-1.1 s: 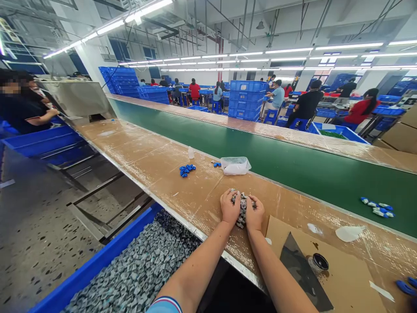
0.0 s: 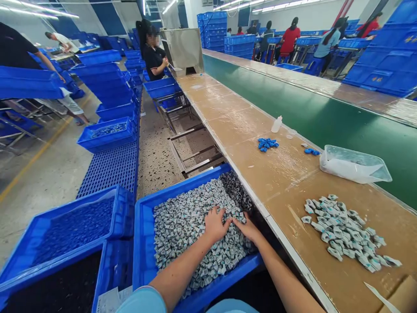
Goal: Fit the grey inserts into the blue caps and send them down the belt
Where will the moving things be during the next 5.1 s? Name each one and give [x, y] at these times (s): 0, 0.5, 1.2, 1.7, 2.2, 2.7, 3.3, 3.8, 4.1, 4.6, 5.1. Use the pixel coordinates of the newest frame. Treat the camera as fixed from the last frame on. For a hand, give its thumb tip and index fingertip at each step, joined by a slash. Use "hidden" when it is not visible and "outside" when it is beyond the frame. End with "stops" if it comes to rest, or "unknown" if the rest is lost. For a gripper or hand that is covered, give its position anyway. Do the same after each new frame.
second handful of grey inserts: [231, 219] [229, 231] [263, 215] [349, 214] [370, 223] [387, 243] stops
left hand: [228, 217]/[225, 211] [223, 218]/[224, 218] [261, 201]/[261, 199] [346, 202]/[347, 203] [365, 209]/[365, 208] [357, 190]/[351, 184] [401, 227]/[397, 222] outside outside outside outside
right hand: [231, 218]/[236, 214] [229, 216]/[226, 216] [270, 201]/[263, 200] [358, 209]/[350, 206] [389, 224]/[379, 217] outside outside unknown

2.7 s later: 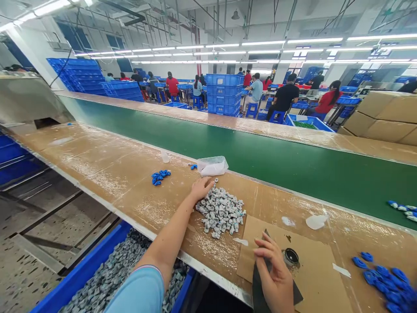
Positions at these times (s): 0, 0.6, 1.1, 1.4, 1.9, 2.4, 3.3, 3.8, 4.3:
grey insert: hidden hidden [242, 205] [253, 218] [280, 257] [276, 258] [276, 255] [284, 269] [285, 277]
blue cap: hidden hidden outside outside outside [305, 259] [302, 258] [293, 272] [291, 280]
left hand: [214, 183]/[213, 180] [229, 195]/[231, 192] [246, 212]/[247, 214] [265, 228]/[258, 218] [282, 257]/[277, 252] [278, 254]/[276, 253] [280, 259]/[275, 252] [289, 274]/[285, 264] [294, 286]/[286, 269]
right hand: [258, 256]/[254, 256] outside outside outside outside [309, 265]/[302, 255] [307, 263]/[301, 256] [298, 280]/[291, 269] [295, 285]/[287, 279]

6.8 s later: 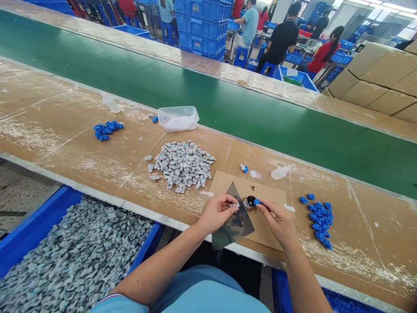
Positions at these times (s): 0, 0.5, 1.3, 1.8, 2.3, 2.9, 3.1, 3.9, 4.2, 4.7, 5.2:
grey insert: [235, 205] [237, 204] [239, 213] [239, 218] [240, 218] [241, 220] [241, 205] [240, 164] stops
blue cap: [256, 202] [259, 203] [246, 213] [245, 218] [245, 218] [246, 220] [245, 206] [243, 164] stops
grey insert: hidden hidden hidden hidden hidden hidden hidden hidden [203, 180] [216, 194] [228, 204]
blue cap: hidden hidden hidden hidden hidden hidden hidden [305, 203] [291, 206] [258, 203] [256, 203]
left hand: [242, 210]/[237, 205] [241, 209]/[239, 205] [246, 217]/[242, 208] [246, 222]/[243, 211] [246, 222]/[243, 210] [248, 224]/[245, 211] [242, 206]/[241, 199] [201, 176]/[208, 173] [203, 186]/[207, 183] [214, 192]/[219, 189] [236, 208]/[231, 203]
right hand: [259, 204]/[254, 200] [261, 205]/[257, 201] [250, 216]/[244, 211] [249, 222]/[241, 219] [247, 224]/[243, 219] [247, 225]/[244, 221] [280, 213]/[274, 209] [303, 203]/[299, 198] [285, 207]/[284, 201] [262, 206]/[255, 201] [262, 206]/[254, 200]

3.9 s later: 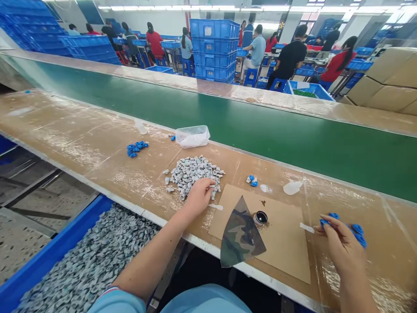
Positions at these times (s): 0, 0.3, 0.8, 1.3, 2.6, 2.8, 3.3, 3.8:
grey insert: hidden [212, 192] [224, 206] [235, 218] [243, 230] [244, 223] [242, 182] [239, 180]
blue cap: [324, 223] [306, 224] [268, 219] [265, 218] [249, 230] [251, 224] [245, 182] [244, 181]
left hand: [211, 188]/[217, 186] [213, 198]/[216, 195] [222, 205]/[227, 202] [243, 223]/[240, 217] [251, 235]/[247, 225] [250, 225]/[246, 218] [238, 185]/[243, 179] [214, 195]/[222, 188]
right hand: [321, 222]/[317, 216] [298, 225]/[299, 218] [272, 222]/[265, 216] [272, 222]/[263, 216] [253, 236]/[246, 229] [258, 236]/[255, 223] [302, 225]/[296, 217] [327, 211]/[318, 210]

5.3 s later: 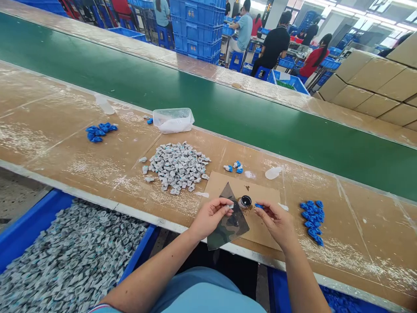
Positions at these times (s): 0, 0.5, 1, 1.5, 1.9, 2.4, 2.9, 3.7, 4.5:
grey insert: [230, 207] [231, 206] [233, 209] [233, 218] [233, 211] [227, 163] [224, 161] stops
blue cap: [259, 206] [250, 202] [251, 207] [238, 218] [238, 211] [232, 163] [228, 162] stops
translucent squeeze bottle: [273, 172] [273, 172] [273, 172] [273, 172] [273, 172] [273, 172] [273, 172] [270, 206] [267, 199]
left hand: [233, 208]/[233, 205] [234, 211]/[233, 205] [234, 214]/[233, 204] [239, 222]/[235, 211] [237, 211]/[231, 204] [227, 169]/[231, 162] [201, 193]/[206, 189] [203, 195]/[207, 190] [195, 192]/[201, 188]
right hand: [256, 208]/[253, 204] [253, 205]/[247, 200] [253, 210]/[247, 203] [239, 222]/[234, 218] [241, 218]/[238, 208] [272, 199]/[271, 195] [264, 175]/[273, 170] [276, 208]/[269, 202] [279, 200]/[268, 197]

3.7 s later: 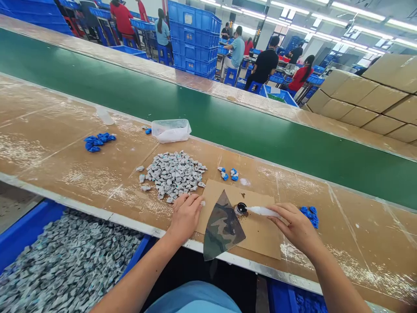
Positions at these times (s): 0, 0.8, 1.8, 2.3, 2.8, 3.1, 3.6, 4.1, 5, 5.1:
translucent squeeze bottle: [265, 211] [261, 205] [261, 206] [267, 210] [276, 187] [276, 178] stops
left hand: [199, 203]/[204, 198] [191, 200]/[198, 195] [192, 200]/[197, 197] [192, 200]/[198, 196] [218, 206]/[219, 203] [225, 209]/[221, 203] [225, 212]/[221, 204] [226, 210]/[224, 207] [224, 210]/[219, 210] [224, 210]/[220, 209]
right hand: [270, 214]/[264, 208] [272, 206]/[263, 203] [273, 207]/[264, 205] [269, 212]/[265, 207] [269, 192]/[271, 187] [267, 179]/[272, 177] [307, 200]/[304, 202] unknown

